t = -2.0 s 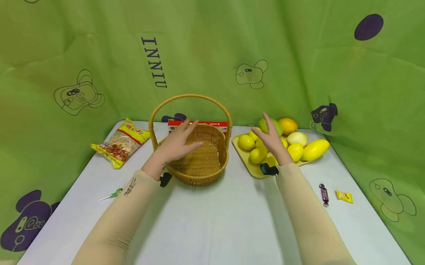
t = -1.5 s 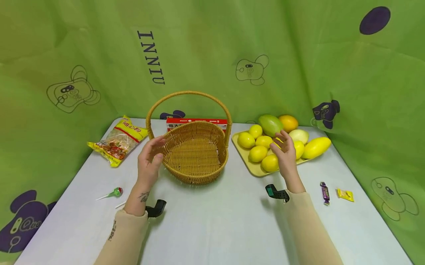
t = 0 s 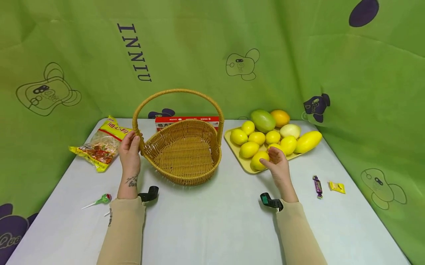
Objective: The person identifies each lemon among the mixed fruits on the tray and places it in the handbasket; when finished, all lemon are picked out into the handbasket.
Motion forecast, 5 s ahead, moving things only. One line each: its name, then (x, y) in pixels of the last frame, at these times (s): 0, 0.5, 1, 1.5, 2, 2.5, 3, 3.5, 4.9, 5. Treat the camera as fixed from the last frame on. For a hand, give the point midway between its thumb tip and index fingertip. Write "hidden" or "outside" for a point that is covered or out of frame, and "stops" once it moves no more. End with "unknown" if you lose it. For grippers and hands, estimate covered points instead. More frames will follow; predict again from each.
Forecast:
yellow lemon: (260, 160) (254, 161) (254, 160) (254, 154) (202, 155) (173, 149) (169, 161) stops
right hand: (266, 154) (251, 156) (251, 158) (251, 152) (198, 152) (169, 146) (186, 143) (255, 143) (267, 149) (265, 148)

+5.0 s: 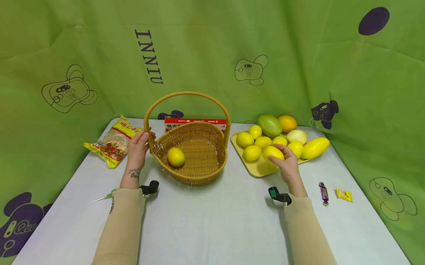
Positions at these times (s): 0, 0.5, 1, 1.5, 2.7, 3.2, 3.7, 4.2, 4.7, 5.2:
yellow lemon: (273, 155) (232, 158) (195, 161) (207, 159) stops
yellow lemon: (296, 149) (296, 149) (296, 149) (296, 149) (295, 151) (290, 152) (291, 152) (275, 146) (231, 156) (202, 166)
right hand: (270, 151) (228, 155) (191, 159) (199, 153) (298, 143) (290, 147) (291, 147) (272, 142) (228, 155) (201, 156)

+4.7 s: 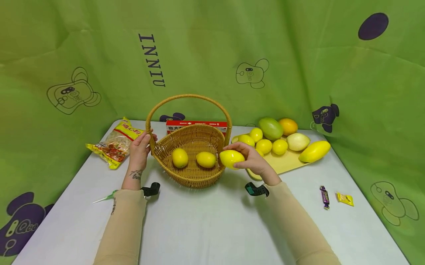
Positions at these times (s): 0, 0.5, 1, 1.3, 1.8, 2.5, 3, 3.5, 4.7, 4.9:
yellow lemon: (232, 158) (202, 168) (196, 174) stops
yellow lemon: (253, 156) (253, 156) (253, 156) (253, 156) (253, 156) (251, 157) (259, 153) (231, 158) (184, 164) (184, 164)
right hand: (228, 157) (201, 158) (224, 153) (248, 146) (253, 147) (249, 156) (256, 151) (227, 156) (196, 151) (215, 150)

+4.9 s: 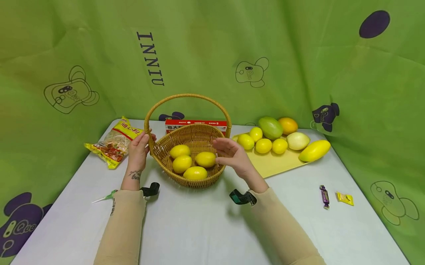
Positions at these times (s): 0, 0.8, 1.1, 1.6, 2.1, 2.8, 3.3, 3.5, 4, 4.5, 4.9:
yellow lemon: (280, 146) (280, 145) (279, 146) (279, 145) (280, 139) (250, 148) (219, 161) (211, 165) (213, 163) stops
right hand: (215, 150) (283, 138) (283, 139) (281, 141) (281, 135) (248, 145) (216, 158) (215, 156) (234, 150) (271, 134) (269, 139)

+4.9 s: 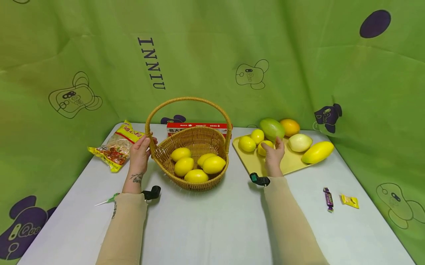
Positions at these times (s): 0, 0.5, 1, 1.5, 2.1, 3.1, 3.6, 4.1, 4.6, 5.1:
yellow lemon: (264, 148) (265, 147) (266, 143) (250, 153) (214, 163) (211, 159) stops
yellow lemon: (247, 144) (247, 144) (247, 144) (247, 144) (247, 144) (247, 144) (247, 144) (248, 142) (249, 142) (254, 138)
right hand: (270, 141) (266, 143) (266, 140) (249, 150) (212, 160) (242, 144) (252, 132) (247, 139) (248, 140) (253, 135)

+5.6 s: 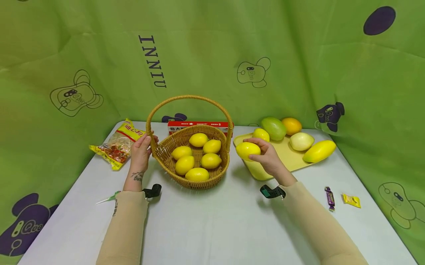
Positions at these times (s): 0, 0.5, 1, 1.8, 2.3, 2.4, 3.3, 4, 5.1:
yellow lemon: (248, 151) (224, 161) (212, 166) stops
right hand: (246, 149) (221, 160) (227, 156) (264, 126) (260, 125) (260, 126) (253, 135) (258, 136) unknown

